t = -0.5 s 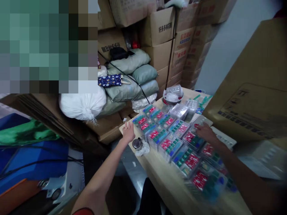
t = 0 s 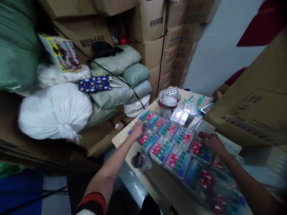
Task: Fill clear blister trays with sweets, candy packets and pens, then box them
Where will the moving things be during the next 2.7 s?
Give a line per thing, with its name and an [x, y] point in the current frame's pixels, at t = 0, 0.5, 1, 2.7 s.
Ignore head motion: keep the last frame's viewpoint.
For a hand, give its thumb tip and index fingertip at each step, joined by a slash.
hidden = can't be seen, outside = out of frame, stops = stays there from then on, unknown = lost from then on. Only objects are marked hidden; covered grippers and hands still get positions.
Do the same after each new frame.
left hand: [140, 132]/[142, 122] [152, 129]/[152, 122] [164, 138]/[164, 130] [207, 130]/[207, 129]
right hand: [204, 139]/[200, 135] [213, 160]/[208, 155] [233, 194]/[225, 186] outside

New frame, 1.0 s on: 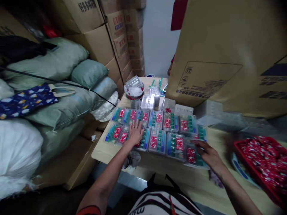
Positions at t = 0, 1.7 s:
left hand: [141, 130]/[139, 122] [170, 108]/[170, 107]
right hand: [196, 147]/[191, 144] [262, 191]/[246, 178]

